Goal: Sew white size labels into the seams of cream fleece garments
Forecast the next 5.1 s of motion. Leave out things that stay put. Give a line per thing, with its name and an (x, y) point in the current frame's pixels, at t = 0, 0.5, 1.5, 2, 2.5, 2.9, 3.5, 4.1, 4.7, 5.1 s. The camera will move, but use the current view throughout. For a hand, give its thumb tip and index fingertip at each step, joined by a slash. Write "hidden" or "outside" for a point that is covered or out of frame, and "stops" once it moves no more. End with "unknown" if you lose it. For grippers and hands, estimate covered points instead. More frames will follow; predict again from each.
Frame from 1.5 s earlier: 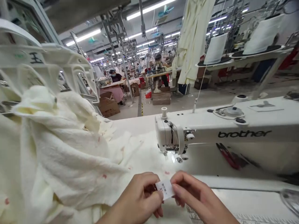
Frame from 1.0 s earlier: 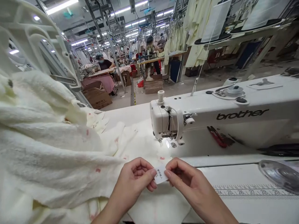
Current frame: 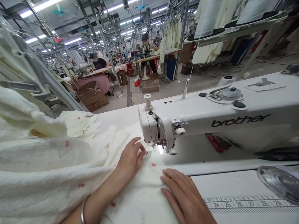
white size label: (148, 154) (157, 163) (157, 165) (157, 165) (158, 166) (158, 165) (154, 155) (154, 155) (153, 153) (153, 151)
cream fleece garment: (84, 174) (91, 173) (91, 173) (89, 173) (90, 173) (90, 171) (92, 165) stops
left hand: (142, 150)/(144, 153) (154, 161)/(153, 164) (153, 162)/(153, 164) (154, 188)/(160, 169) (153, 188)/(160, 170) (153, 189)/(160, 171) (149, 177)/(156, 160) (149, 176)/(156, 159) (147, 174)/(154, 157) (147, 172)/(154, 157)
right hand: (168, 186)/(162, 179) (169, 183)/(163, 168) (169, 183)/(163, 169) (170, 183)/(163, 169) (170, 182)/(163, 169) (173, 168)/(165, 162) (170, 149)/(163, 148) (179, 169)/(160, 158) (177, 169)/(157, 156) (178, 168)/(156, 155)

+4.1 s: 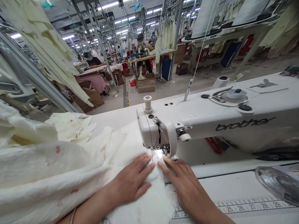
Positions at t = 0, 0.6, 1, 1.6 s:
white size label: (154, 159) (153, 157) (152, 156) (152, 152)
left hand: (149, 183)/(156, 164) (147, 181)/(154, 163) (147, 179)/(153, 162) (146, 169)/(150, 156)

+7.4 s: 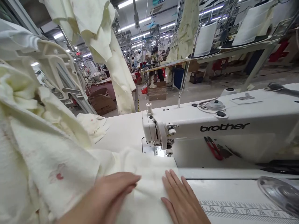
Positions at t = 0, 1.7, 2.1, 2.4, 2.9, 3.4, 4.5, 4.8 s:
white size label: hidden hidden (88, 96) (88, 96) (147, 188) (151, 187) (158, 165) (158, 165)
cream fleece garment: (89, 168) (89, 168) (89, 168) (89, 168) (89, 168) (89, 168) (102, 163) (103, 163)

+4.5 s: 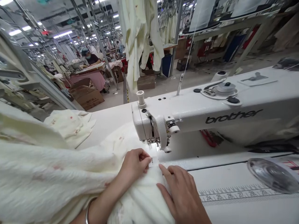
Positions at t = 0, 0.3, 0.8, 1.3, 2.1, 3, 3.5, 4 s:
white size label: (153, 162) (153, 161) (153, 161) (152, 161) (152, 163) (152, 163) (153, 162) (149, 153)
cream fleece garment: (84, 174) (86, 173) (86, 172) (84, 173) (84, 173) (85, 172) (86, 171) (86, 167)
left hand: (150, 158)/(149, 162) (149, 159)/(149, 162) (150, 159)/(149, 161) (144, 162)/(146, 156) (148, 185)/(156, 167) (148, 185)/(156, 167) (148, 183)/(154, 166) (145, 171)/(151, 157)
right hand: (163, 182)/(160, 168) (163, 181)/(158, 166) (163, 181)/(159, 166) (163, 181)/(158, 166) (164, 181)/(158, 166) (162, 180)/(158, 166) (171, 156)/(160, 149) (169, 157)/(153, 149)

